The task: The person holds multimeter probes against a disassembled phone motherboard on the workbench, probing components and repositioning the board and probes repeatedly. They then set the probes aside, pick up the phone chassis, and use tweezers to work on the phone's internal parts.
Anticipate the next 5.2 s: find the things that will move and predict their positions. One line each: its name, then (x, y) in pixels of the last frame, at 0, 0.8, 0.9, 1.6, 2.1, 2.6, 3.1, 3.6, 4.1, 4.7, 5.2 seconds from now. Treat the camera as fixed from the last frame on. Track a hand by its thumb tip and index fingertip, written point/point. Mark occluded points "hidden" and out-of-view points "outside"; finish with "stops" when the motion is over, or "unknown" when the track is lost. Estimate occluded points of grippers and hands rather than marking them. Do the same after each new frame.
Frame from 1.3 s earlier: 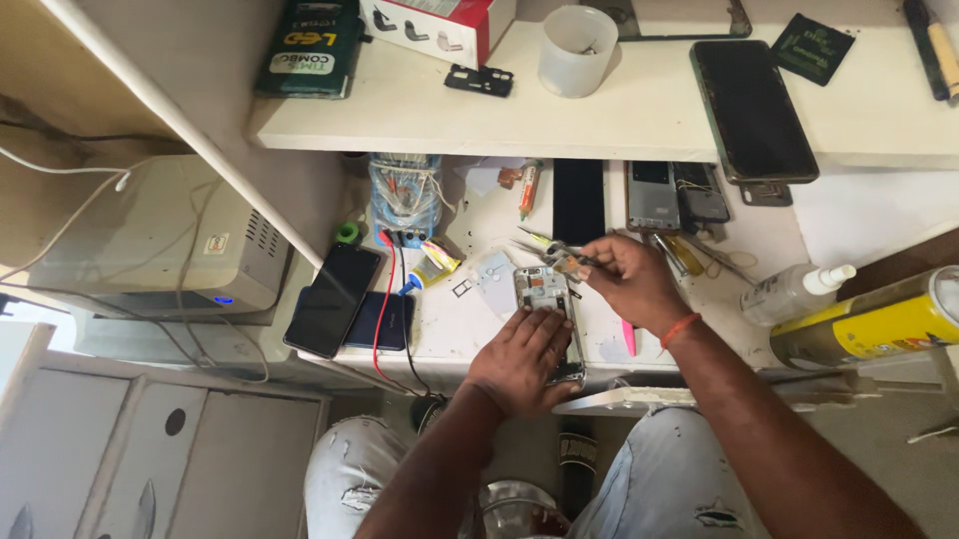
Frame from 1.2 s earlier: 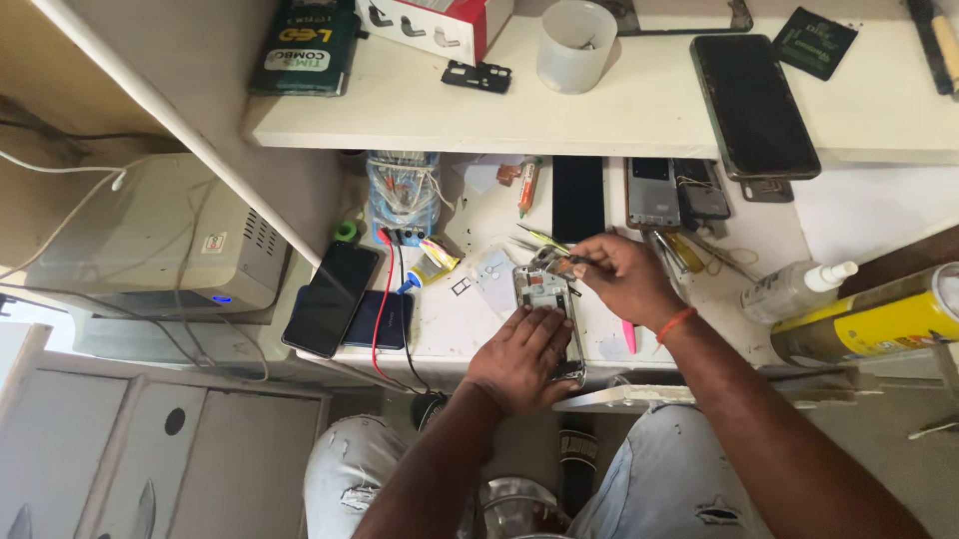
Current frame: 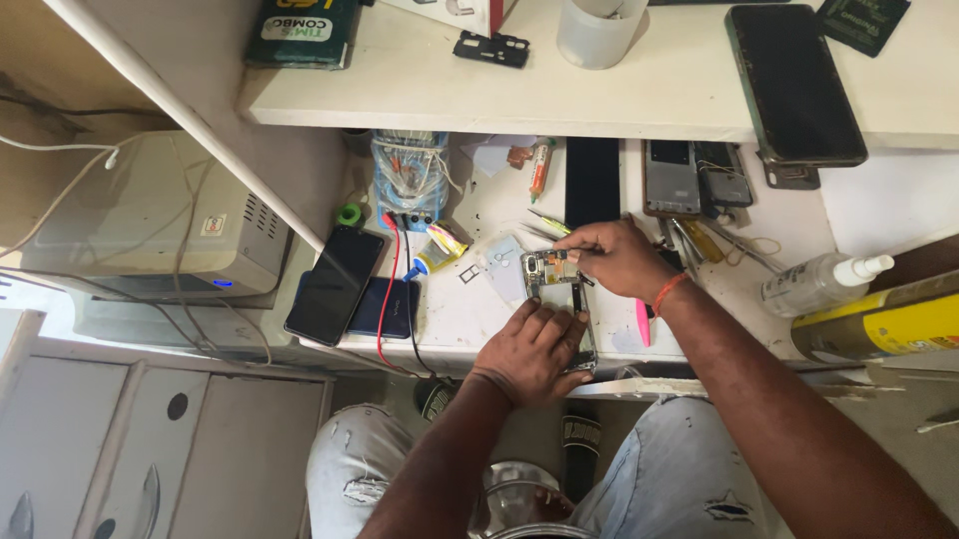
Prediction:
left hand: (589, 377)/(583, 314) (587, 377)/(584, 315) (588, 377)/(583, 313) (586, 378)/(580, 318) (585, 378)/(579, 317) (586, 387)/(586, 314) (556, 269)/(540, 251) (547, 272)/(546, 277) (548, 269)/(534, 282) (540, 267)/(543, 263) (541, 266)/(542, 264)
right hand: (560, 254)/(548, 244) (560, 256)/(549, 243) (559, 257)/(549, 242) (558, 285)/(553, 269) (551, 284)/(553, 242) (553, 283)/(554, 246) (557, 279)/(557, 246) (559, 256)/(554, 240) (549, 245)/(547, 235) (574, 248)/(567, 224) (566, 272)/(566, 238)

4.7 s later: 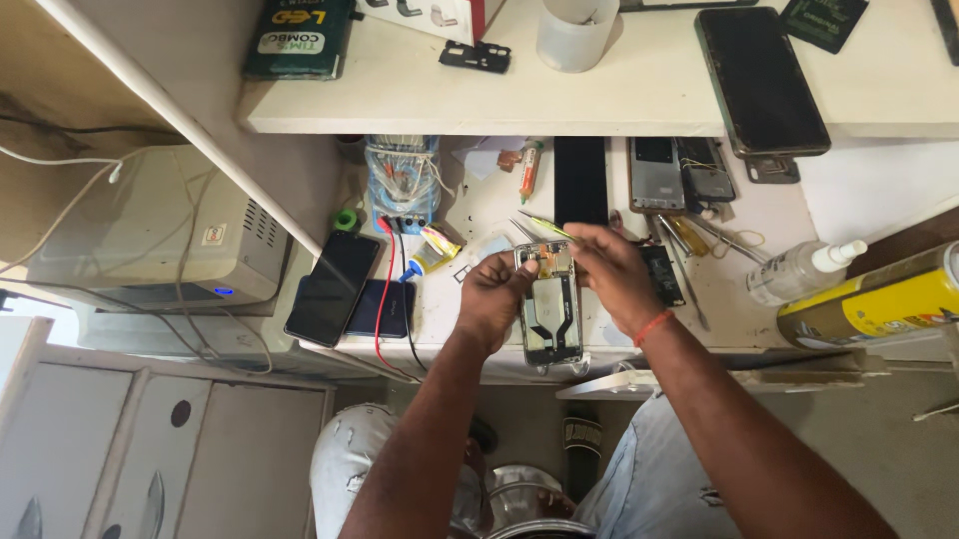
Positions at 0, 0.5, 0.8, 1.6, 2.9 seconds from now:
small phone motherboard: (550, 262) (549, 262) (551, 262) (530, 247) (517, 199)
open phone chassis: (550, 304) (549, 304) (549, 306) (536, 290) (534, 240)
left hand: (534, 265)/(537, 262) (535, 265)/(535, 263) (533, 262)/(535, 260) (508, 247)/(516, 242) (499, 221)/(510, 198)
right hand: (565, 245)/(558, 223) (559, 269)/(558, 236) (559, 269)/(562, 239) (557, 277)/(558, 250) (573, 267)/(568, 264)

